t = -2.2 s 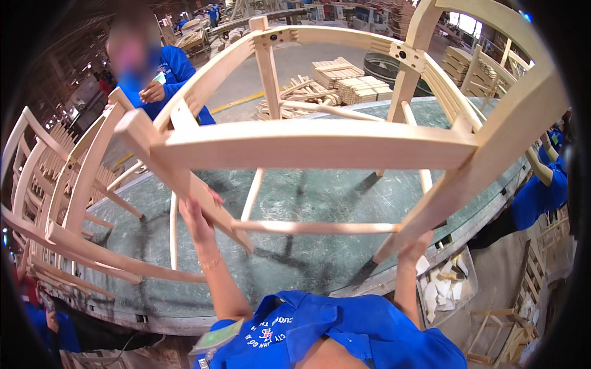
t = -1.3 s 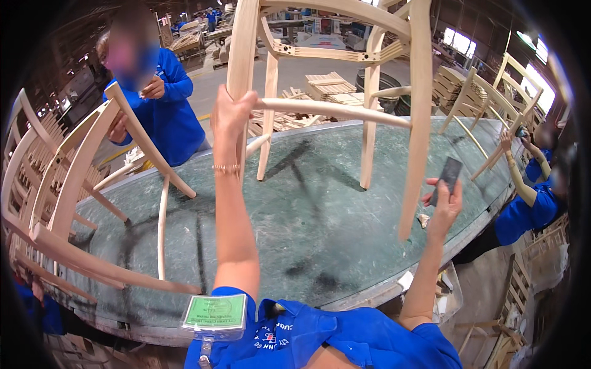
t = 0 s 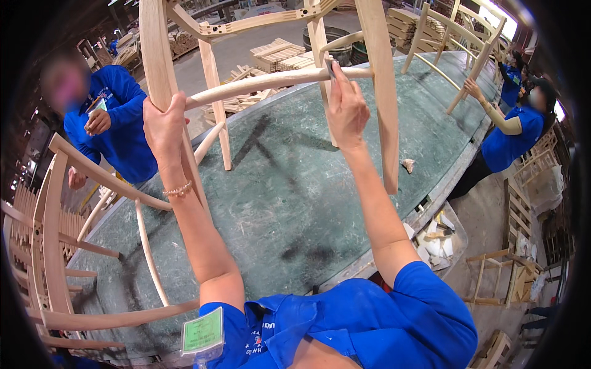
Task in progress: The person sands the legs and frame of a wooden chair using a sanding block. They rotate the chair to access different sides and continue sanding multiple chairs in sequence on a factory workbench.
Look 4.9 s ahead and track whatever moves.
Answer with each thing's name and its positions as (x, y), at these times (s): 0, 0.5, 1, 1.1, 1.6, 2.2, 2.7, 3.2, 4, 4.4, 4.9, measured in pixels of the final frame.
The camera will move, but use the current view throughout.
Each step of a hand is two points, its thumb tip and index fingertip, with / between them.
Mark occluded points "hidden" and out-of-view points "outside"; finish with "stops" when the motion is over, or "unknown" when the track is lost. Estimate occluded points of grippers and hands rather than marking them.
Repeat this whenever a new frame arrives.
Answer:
wooden chair frame: (268, 57) (278, 56) (273, 53) (273, 50) (272, 48) (259, 51) (263, 47) (275, 41) (269, 52) (274, 53) (274, 58)
dark sanding block: (330, 67) (298, 68) (228, 76) (266, 70) (328, 63) (250, 75) (310, 69) (337, 73) (323, 79) (327, 83) (249, 108)
left hand: (180, 90)/(167, 96) (184, 82)/(171, 87) (181, 77)/(170, 84) (180, 77)/(169, 84) (183, 78)/(172, 85) (181, 84)/(170, 91) (180, 89)/(169, 95) (185, 89)/(172, 94) (187, 105)/(174, 110) stops
right hand: (323, 83)/(321, 61) (292, 84)/(299, 59) (248, 92)/(243, 66) (262, 86)/(257, 63) (313, 76)/(320, 53) (273, 85)/(267, 65) (304, 84)/(304, 66) (320, 88)/(333, 67) (319, 94)/(324, 73) (316, 100)/(320, 76) (265, 140)/(265, 111)

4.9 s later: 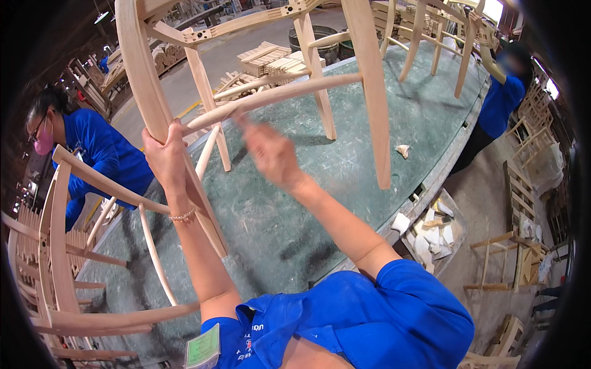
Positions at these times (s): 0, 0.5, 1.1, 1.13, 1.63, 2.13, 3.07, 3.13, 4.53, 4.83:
wooden chair frame: (254, 65) (260, 55) (282, 37) (288, 35) (278, 49) (367, 77) (282, 102) (270, 115) (292, 37) (302, 28)
dark sanding block: (235, 114) (414, 133) (430, 118) (437, 120) (456, 222) hidden hidden hidden hidden hidden
left hand: (177, 119)/(167, 123) (176, 130)/(170, 133) (218, 197)/(254, 184) (231, 202)/(267, 187) (404, 259)/(402, 227) (242, 148)/(232, 140) (173, 233)/(159, 226) (176, 223)/(160, 212) (176, 166)/(170, 159) (179, 177)/(172, 168)
right hand: (253, 142)/(250, 115) (396, 132)/(407, 119) (423, 115)/(425, 108) (426, 114)/(428, 108) (442, 222)/(452, 166) (513, 222)/(477, 190) (486, 121)/(444, 98) (481, 97)/(443, 87) (453, 60)/(424, 69) (458, 65)/(428, 76)

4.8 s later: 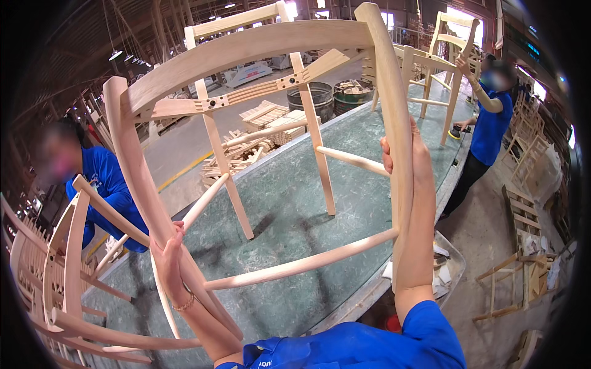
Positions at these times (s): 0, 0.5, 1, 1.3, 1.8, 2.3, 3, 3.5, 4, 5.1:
wooden chair frame: (268, 115) (287, 140) (303, 131) (307, 139) (270, 160) (233, 152) (226, 164) (236, 154) (232, 155) (241, 162)
dark sanding block: hidden (410, 127) (430, 174) (432, 174) (394, 148) (366, 249) stops
small plastic bag of wood filler: (394, 196) (394, 196) (394, 196) (394, 196) (394, 196) (394, 196) (384, 179) (393, 141) (389, 139) (374, 112)
left hand: (179, 234)/(174, 226) (318, 268)/(300, 244) (216, 143)/(219, 140) (198, 161)/(207, 158) (165, 241)/(165, 232) (171, 223)/(176, 220) (180, 231)/(175, 228) (175, 229)/(182, 226) (169, 224)/(175, 223) (172, 230)/(170, 225)
right hand: (415, 118)/(388, 136) (409, 127)/(408, 124) (428, 179)/(421, 180) (430, 178)/(419, 184) (387, 151)/(380, 151) (369, 238)/(368, 238) (384, 182)/(384, 175) (401, 132)/(383, 132) (393, 128)/(380, 134) (355, 109)/(367, 106)

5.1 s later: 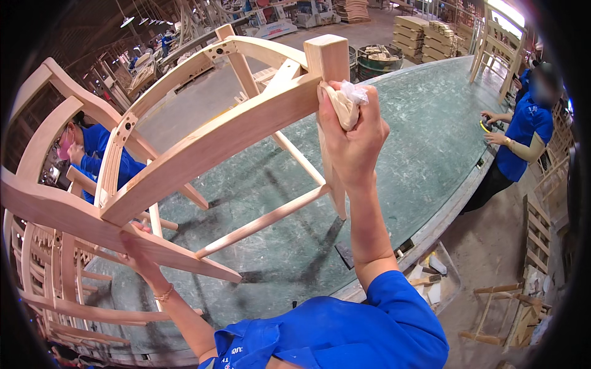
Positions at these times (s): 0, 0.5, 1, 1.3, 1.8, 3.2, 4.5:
wooden chair frame: (199, 152) (203, 154) (203, 155) (203, 157) (182, 170) (210, 148) (193, 136)
small plastic bag of wood filler: (346, 103) (343, 112) (340, 127) (341, 125) (352, 152) (289, 292) (289, 292)
white sandpaper piece: hidden hidden hidden hidden hidden (380, 268) (353, 108)
left hand: (123, 234)/(127, 224) (122, 234)/(126, 223) (122, 235)/(126, 223) (122, 234)/(131, 225) (125, 233)/(134, 218) (122, 222)/(138, 202) (118, 229)/(143, 216)
right hand: (317, 96)/(338, 91) (318, 104)/(336, 98) (320, 122)/(335, 115) (322, 120)/(337, 115) (325, 148)/(334, 138) (376, 265)/(388, 264) (338, 108)/(344, 88)

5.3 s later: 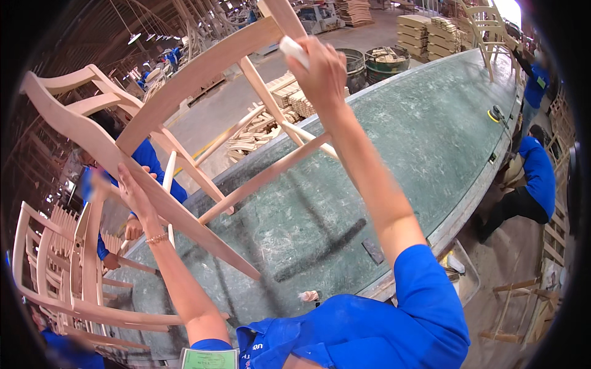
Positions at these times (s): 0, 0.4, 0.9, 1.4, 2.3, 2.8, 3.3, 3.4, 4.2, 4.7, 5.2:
wooden chair frame: (189, 120) (196, 116) (198, 115) (200, 115) (210, 123) (220, 135) (206, 121) (210, 124) (307, 98) (324, 100) (315, 74)
white sandpaper piece: (294, 51) (272, 19) (287, 21) (303, 24) (330, 229) (333, 296) (338, 294) (339, 293) (347, 289) stops
left hand: (120, 165)/(134, 164) (117, 154)/(130, 155) (117, 147)/(131, 149) (118, 147)/(131, 150) (122, 149)/(128, 143) (127, 145)/(134, 143) (130, 160)/(140, 158) (135, 165)/(148, 161) (274, 237)/(270, 237) (266, 226)/(262, 220) (269, 216)/(267, 210)
right hand: (292, 56)/(299, 46) (278, 6)/outside (271, 12)/(269, 0) (301, 33)/(302, 23) (335, 231)/(338, 223) (333, 288)/(332, 280) (229, 269)/(230, 247) (232, 267)/(234, 246) (384, 258)/(395, 237) (431, 207)/(439, 194) (423, 156)/(438, 136)

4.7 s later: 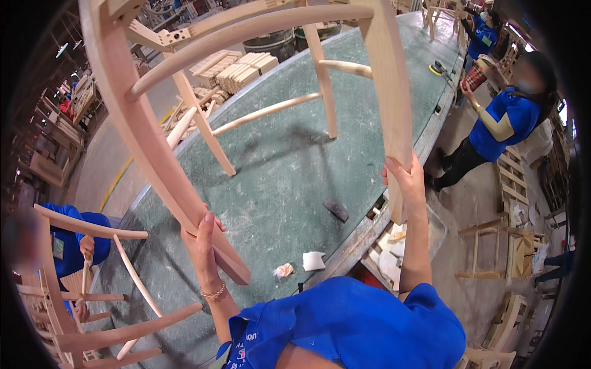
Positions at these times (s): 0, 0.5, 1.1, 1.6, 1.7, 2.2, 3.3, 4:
wooden chair frame: (254, 60) (242, 36) (243, 31) (244, 28) (246, 24) (275, 48) (366, 87) (366, 87)
left hand: (212, 213)/(206, 207) (212, 201)/(209, 195) (206, 190)/(203, 185) (229, 236)/(222, 224) (236, 245)/(229, 233) (267, 253)/(264, 249) (282, 236)/(283, 236) (253, 289)/(255, 287)
right hand: (387, 158)/(392, 145) (371, 106)/(384, 86) (367, 97)/(380, 76) (378, 146)/(397, 119) (379, 157)/(399, 131) (390, 185)/(416, 166) (366, 222)/(364, 214) (324, 234)/(324, 224)

